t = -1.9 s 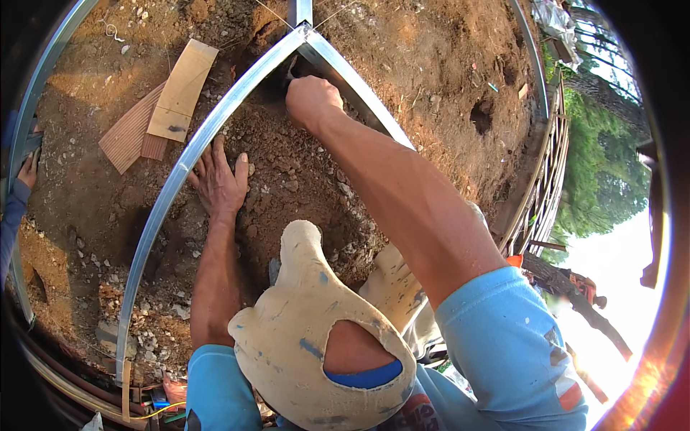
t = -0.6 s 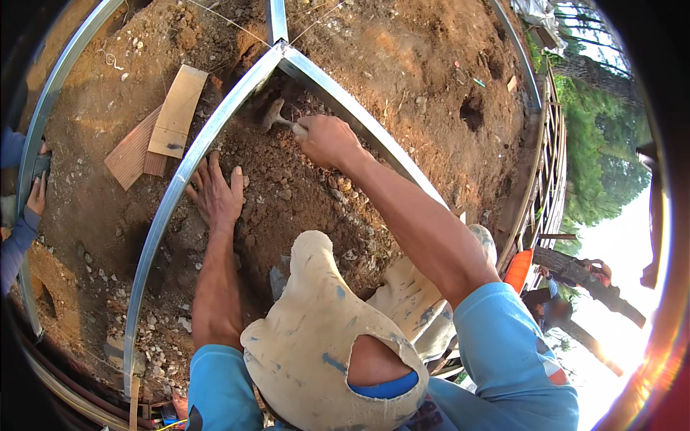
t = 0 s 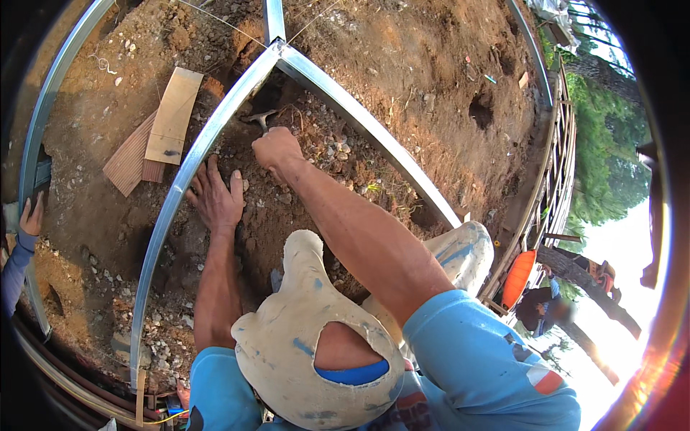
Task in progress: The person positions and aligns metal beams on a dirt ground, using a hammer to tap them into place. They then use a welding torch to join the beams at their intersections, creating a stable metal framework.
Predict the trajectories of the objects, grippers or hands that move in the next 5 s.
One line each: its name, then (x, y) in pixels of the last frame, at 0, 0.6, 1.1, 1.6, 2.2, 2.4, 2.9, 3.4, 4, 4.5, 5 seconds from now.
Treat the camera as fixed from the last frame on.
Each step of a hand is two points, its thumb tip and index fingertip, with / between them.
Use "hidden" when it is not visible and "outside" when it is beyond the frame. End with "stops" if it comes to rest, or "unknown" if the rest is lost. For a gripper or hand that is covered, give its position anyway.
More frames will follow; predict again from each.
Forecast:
metal hand trowel: (261, 119) (280, 104) (273, 108) (273, 113) (258, 122) (268, 120) (341, 206) (332, 221) (327, 221) (322, 221) (320, 221)
left hand: (236, 173)/(210, 155) (234, 171)/(210, 153) (236, 175)/(211, 156) (235, 171)/(210, 153) (234, 173)/(209, 156) (232, 172)/(208, 156) (280, 106)/(277, 94) (260, 79)/(250, 69) (239, 105)/(246, 95) (254, 104)/(256, 91) (244, 106)/(244, 102)
right hand: (270, 150)/(265, 149) (306, 114)/(308, 114) (287, 129)/(292, 128) (292, 115)/(297, 130) (262, 137)/(264, 147) (276, 136)/(280, 145) (356, 233)/(357, 220) (344, 254)/(338, 252) (334, 259)/(333, 247) (326, 262)/(328, 250) (323, 262)/(327, 250)

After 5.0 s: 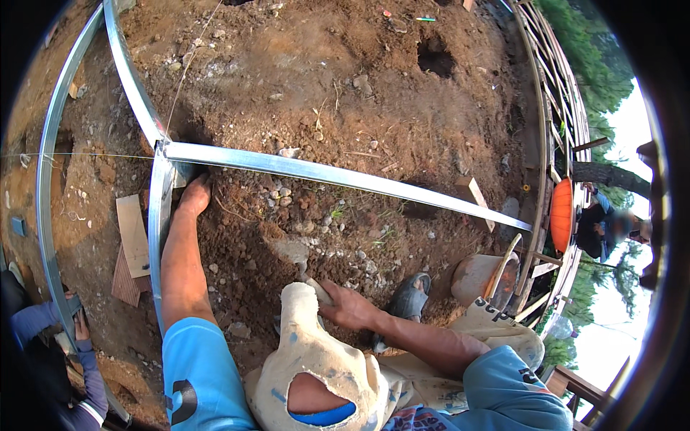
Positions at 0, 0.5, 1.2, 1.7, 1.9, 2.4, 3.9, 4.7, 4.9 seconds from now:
metal hand trowel: (301, 267) (303, 265) (319, 263) (321, 263) (318, 264) (313, 267) (315, 261) (310, 263) (309, 264)
left hand: (207, 180)/(208, 175) (210, 176)/(209, 176) (208, 177)/(205, 181) (258, 244)/(250, 234) (204, 195)/(176, 186) (210, 190)/(188, 189) (215, 185)/(206, 169) (205, 193)/(202, 191) (206, 191)/(202, 190)
right hand: (315, 307)/(321, 290) (319, 306)/(325, 290) (327, 303)/(334, 298) (331, 302)/(340, 294) (329, 301)/(340, 295) (324, 303)/(336, 295) (327, 298)/(338, 281) stops

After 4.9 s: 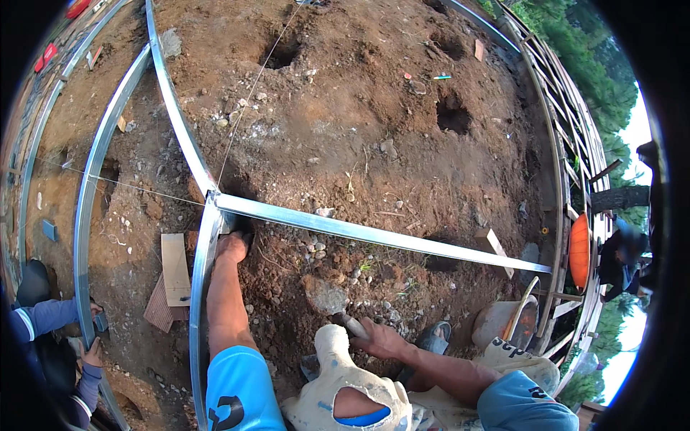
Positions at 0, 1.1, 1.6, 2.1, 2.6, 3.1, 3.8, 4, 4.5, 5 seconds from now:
left hand: (244, 239)/(239, 238) (240, 235)/(235, 241) (263, 274)/(256, 266) (244, 236)/(230, 235) (240, 235)/(232, 230) (244, 225)/(245, 218) (247, 228)/(247, 225) (250, 225)/(246, 224) (289, 316)/(282, 308) (322, 330)/(316, 314)
right hand: (351, 342)/(362, 329) (348, 339)/(358, 325) (357, 337)/(366, 324) (358, 339)/(366, 326) (357, 339)/(366, 327) (359, 341)/(368, 328) (358, 338)/(366, 318) (359, 336)/(367, 318) (365, 338)/(371, 314) (386, 347)/(386, 320)

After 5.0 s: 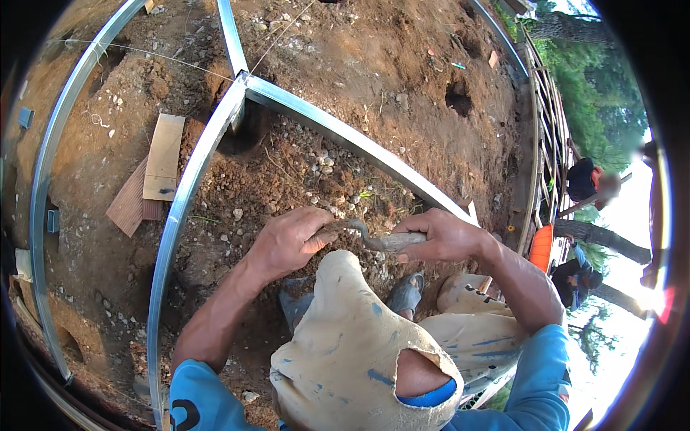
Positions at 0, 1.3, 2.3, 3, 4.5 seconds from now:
metal hand trowel: (361, 230) (399, 101) (369, 132) (369, 133) (367, 126)
left hand: (330, 240)/(326, 220) (198, 126)/(205, 109) (219, 108)/(238, 103) (220, 95)/(223, 101) (211, 105)/(219, 115)
right hand: (401, 261)/(395, 240) (419, 127)/(424, 133) (383, 149)/(387, 158) (384, 149)/(387, 162) (380, 141)/(389, 162)

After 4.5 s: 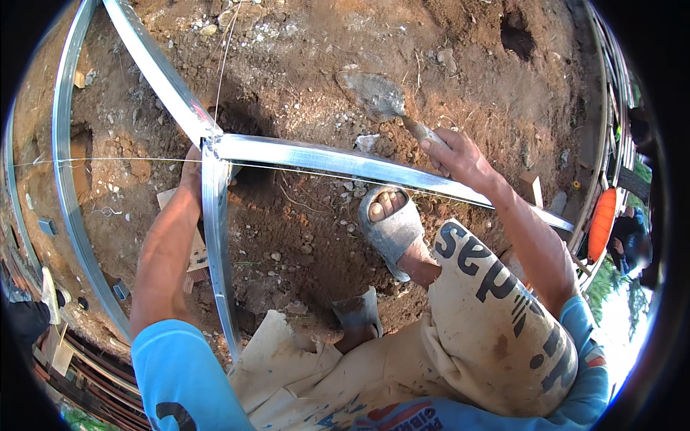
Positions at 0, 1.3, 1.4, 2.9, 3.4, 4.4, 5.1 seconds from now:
metal hand trowel: (402, 116) (417, 125) (418, 125) (418, 118) (424, 111) (414, 114) (355, 12)
left hand: (207, 132)/(223, 134) (207, 137)/(218, 136) (208, 137)/(219, 135) (261, 166)/(227, 156) (271, 143)/(228, 134) (264, 147)/(262, 142) (285, 234)/(278, 215)
right hand: (421, 143)/(437, 160) (441, 154)/(449, 162) (441, 154)/(451, 162) (438, 141)/(451, 156) (439, 139)/(451, 149) (431, 146)/(443, 145) (425, 82)/(415, 37)

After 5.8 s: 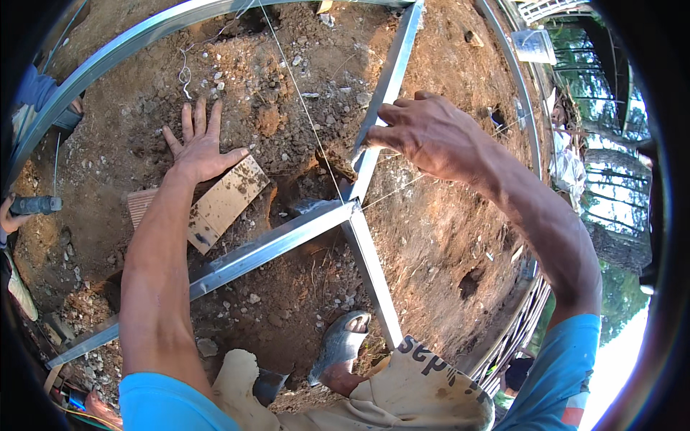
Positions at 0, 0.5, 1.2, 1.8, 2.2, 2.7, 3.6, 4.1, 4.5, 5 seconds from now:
metal hand trowel: (358, 159) (322, 155) (323, 174) (318, 174) (317, 180) (310, 184) (321, 174) (307, 185) (312, 182) (315, 182)
right hand: (387, 139)/(389, 141) (350, 150)/(344, 143) (338, 161)/(348, 162) (345, 162)/(329, 160) (339, 162)/(322, 163) (340, 164)/(320, 170) (342, 164)/(334, 164) (326, 176)/(312, 171) (332, 168)/(331, 173) (324, 170)/(330, 168)

